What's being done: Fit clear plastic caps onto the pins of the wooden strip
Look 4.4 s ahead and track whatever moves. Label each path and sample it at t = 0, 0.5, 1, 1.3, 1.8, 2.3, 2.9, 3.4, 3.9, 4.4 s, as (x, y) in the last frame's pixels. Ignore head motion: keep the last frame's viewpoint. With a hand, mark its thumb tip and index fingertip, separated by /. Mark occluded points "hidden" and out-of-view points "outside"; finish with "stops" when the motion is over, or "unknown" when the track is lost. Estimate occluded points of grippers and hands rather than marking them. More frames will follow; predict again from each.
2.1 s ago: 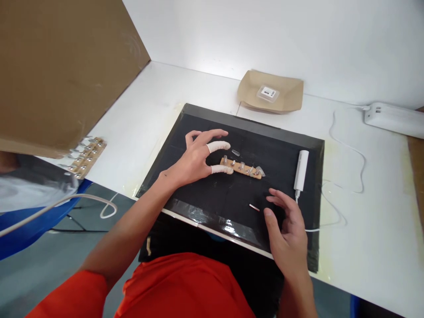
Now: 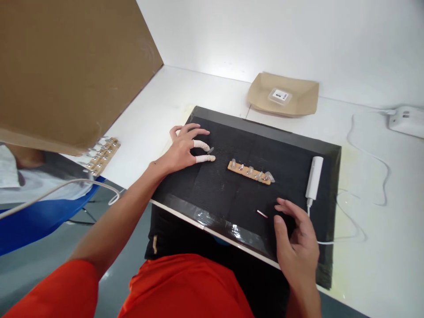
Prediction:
clear plastic cap: (211, 150) (210, 151) (211, 150) (233, 159) (243, 164) stops
left hand: (212, 157)/(207, 154) (211, 159)/(216, 147) (219, 155)/(213, 149) (233, 166)/(235, 159) (240, 171)/(244, 165) (240, 173)/(244, 162) (240, 172)/(242, 164) (240, 172)/(245, 161) (245, 166)/(243, 165) (243, 165)/(243, 164)

